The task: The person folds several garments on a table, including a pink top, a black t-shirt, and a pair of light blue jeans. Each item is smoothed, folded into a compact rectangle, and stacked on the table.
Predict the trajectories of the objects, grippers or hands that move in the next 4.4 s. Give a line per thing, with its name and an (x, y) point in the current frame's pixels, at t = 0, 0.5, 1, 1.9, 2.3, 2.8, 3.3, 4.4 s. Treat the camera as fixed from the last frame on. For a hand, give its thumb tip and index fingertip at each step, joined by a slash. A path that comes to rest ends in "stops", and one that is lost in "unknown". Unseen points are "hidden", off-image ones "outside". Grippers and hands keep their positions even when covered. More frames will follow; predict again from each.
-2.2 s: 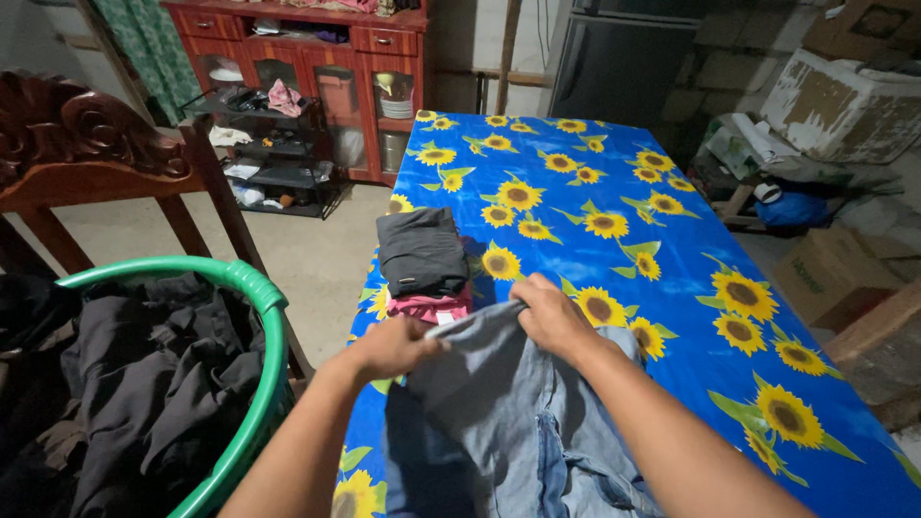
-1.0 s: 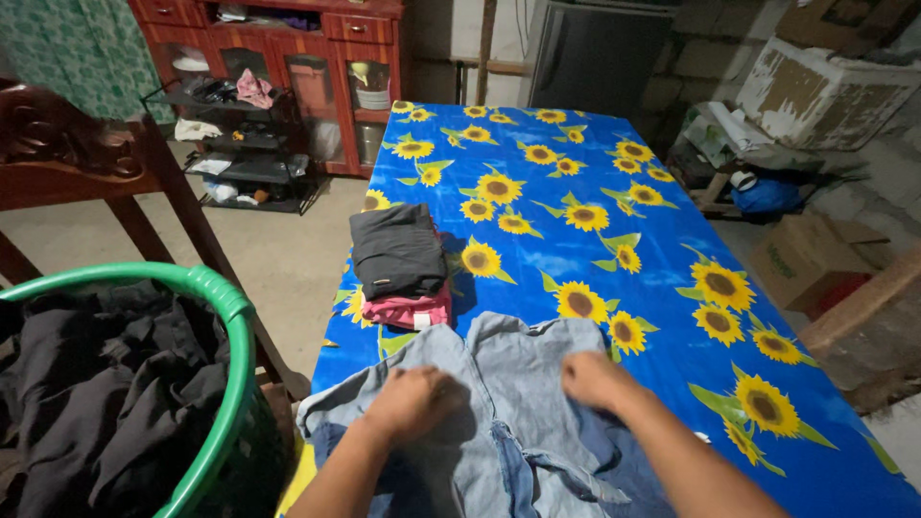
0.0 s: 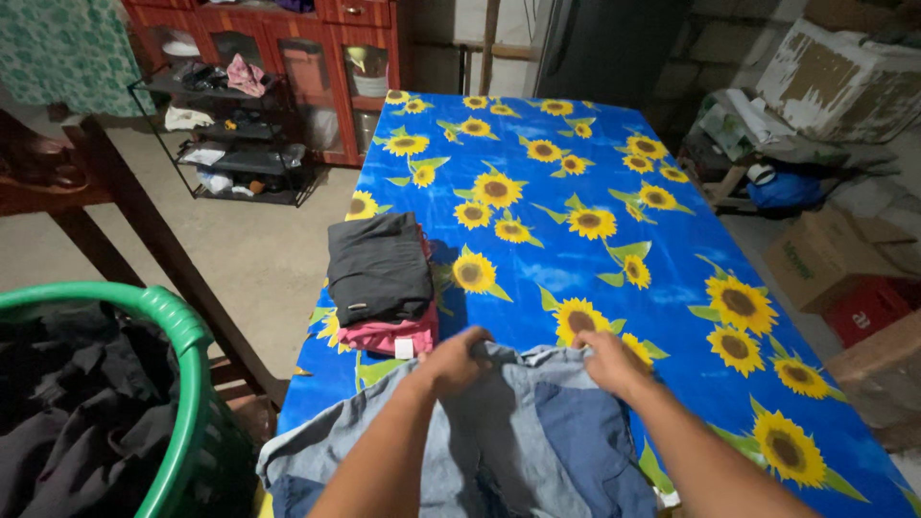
light blue denim shorts: (482, 446) (485, 441) (473, 460) (496, 453) (496, 456) (494, 453) (495, 458) (528, 408)
left hand: (490, 365)/(490, 341) (472, 385)/(462, 333) (448, 429)/(439, 379) (425, 463)/(393, 413) (460, 516)/(471, 456) outside/(433, 488) outside/(427, 501) (484, 376)/(439, 326)
right hand: (592, 362)/(579, 347) (554, 365)/(550, 336) (496, 482)/(499, 439) (556, 463)/(530, 418) (553, 517)/(533, 447) outside outside (609, 391)/(628, 391)

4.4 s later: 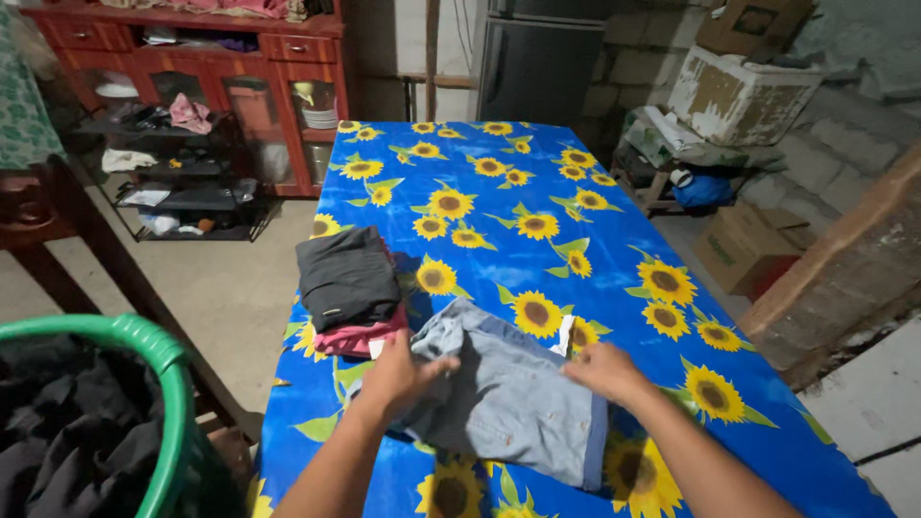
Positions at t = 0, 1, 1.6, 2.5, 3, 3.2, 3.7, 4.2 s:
left hand: (454, 366)/(409, 328) (452, 333)/(441, 321) (477, 299)/(478, 310) (487, 347)/(489, 319) (504, 394)/(494, 355) (499, 394)/(490, 355) (513, 396)/(507, 358) (512, 447)/(518, 398)
right hand: (567, 374)/(583, 373) (611, 380)/(617, 357) (566, 357)/(572, 348) (568, 372)/(574, 348) (548, 394)/(552, 364) (552, 400)/(561, 374) (531, 419)/(527, 388) (534, 452)/(536, 406)

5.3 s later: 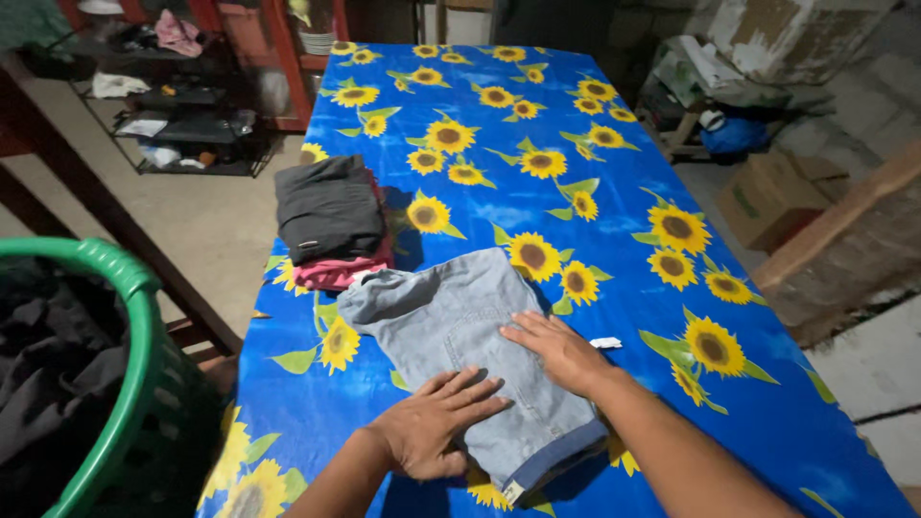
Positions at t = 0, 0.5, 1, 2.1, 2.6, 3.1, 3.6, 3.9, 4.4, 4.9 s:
light blue denim shorts: (482, 353) (469, 348) (454, 338) (426, 351) (434, 362) (430, 365) (441, 373) (453, 382) (475, 373) (508, 309)
left hand: (460, 465)/(505, 397) (461, 427)/(489, 390) (415, 366)/(434, 377) (435, 327)/(426, 294) (432, 334)/(408, 296) (416, 341)/(350, 303) (419, 348)/(356, 320) (420, 344)/(408, 317) (452, 318)/(442, 274) (469, 335)/(439, 282)
right hand: (555, 354)/(505, 332) (579, 355)/(508, 344) (536, 350)/(526, 350) (446, 340)/(425, 310) (437, 348)/(429, 305) (428, 348)/(428, 302) (439, 357)/(447, 305) (449, 352)/(458, 292) (482, 349)/(493, 328) (491, 315)/(498, 273)

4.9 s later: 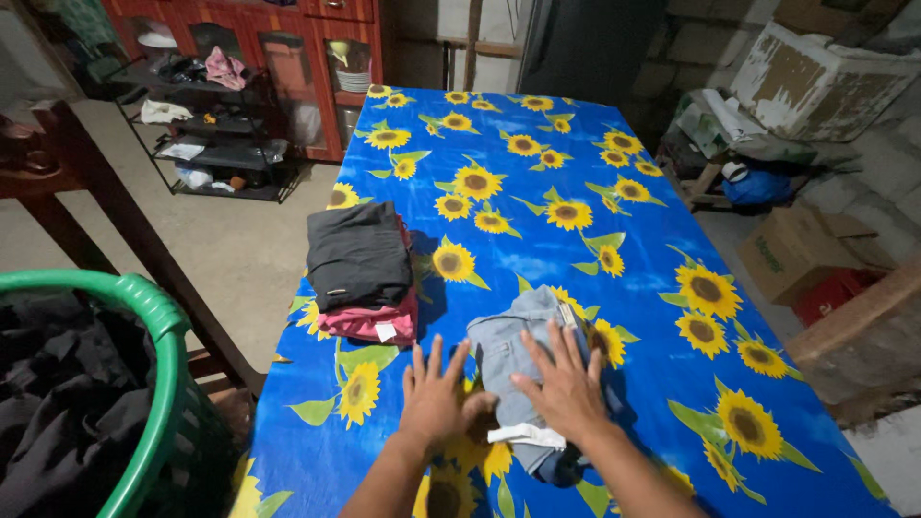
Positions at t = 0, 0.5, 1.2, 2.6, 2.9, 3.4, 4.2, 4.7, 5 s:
light blue denim shorts: (535, 374) (547, 371) (594, 352) (681, 361) (686, 361) (688, 356) stops
left hand: (494, 401)/(465, 341) (519, 423)/(499, 350) (532, 374)/(522, 328) (702, 396)/(669, 360) (710, 395)/(672, 355) (697, 385)/(667, 339) (582, 366)/(554, 307) (473, 347)/(440, 287) (420, 347)/(378, 285)
right hand: (517, 380)/(526, 334) (513, 436)/(532, 367) (554, 379)/(578, 333) (661, 396)/(673, 351) (665, 399)/(678, 352) (671, 386)/(682, 354) (573, 346)/(591, 300) (470, 330)/(484, 279) (420, 333)/(428, 282)

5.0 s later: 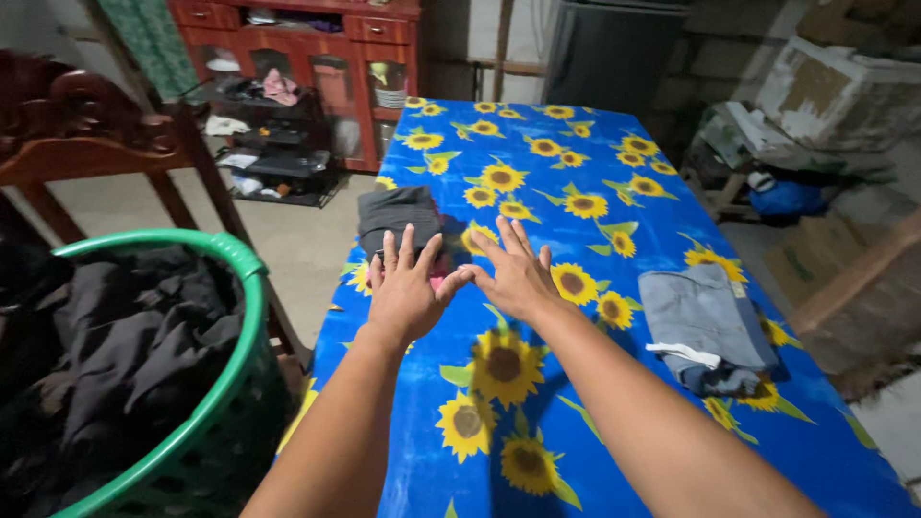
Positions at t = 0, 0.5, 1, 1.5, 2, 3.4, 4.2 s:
dark gray garment: (144, 345) (144, 345) (144, 345) (144, 345) (167, 327) (370, 292) (469, 350)
left hand: (469, 277)/(436, 235) (383, 274)/(360, 240) (282, 285)/(258, 262) (180, 309)/(142, 284) (147, 353)/(124, 353) (350, 260)/(325, 245) (388, 329)/(363, 315)
right hand: (468, 272)/(474, 235) (401, 279)/(407, 244) (318, 308)/(324, 264) (263, 318)/(262, 272) (214, 349)/(205, 291) (453, 247)/(442, 228) (576, 300)/(573, 286)

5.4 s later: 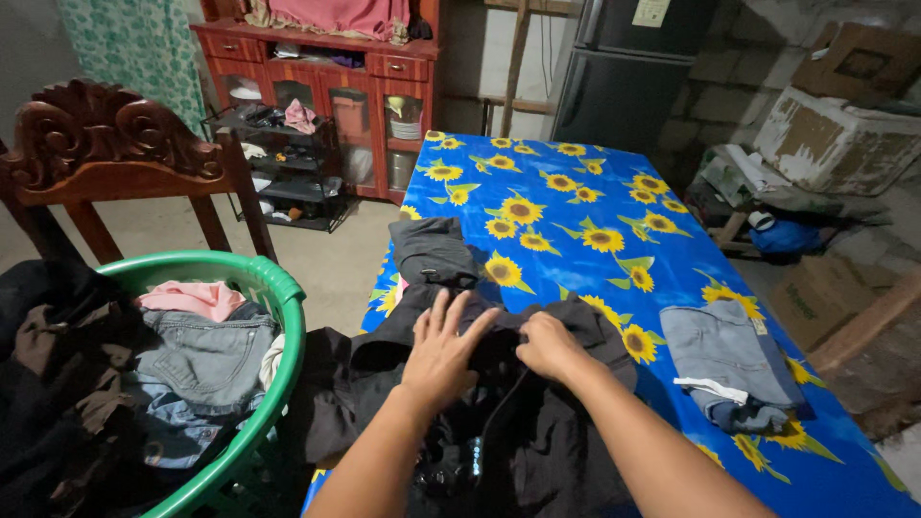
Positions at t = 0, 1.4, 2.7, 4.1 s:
dark gray garment: (489, 410) (600, 358) (534, 356) (555, 360)
left hand: (467, 377)/(496, 311) (607, 281)/(600, 269) (451, 285)/(445, 277) (434, 339)/(448, 320)
right hand: (515, 351)/(522, 336) (637, 259)/(629, 219) (562, 441)/(553, 402) (651, 319)/(625, 296)

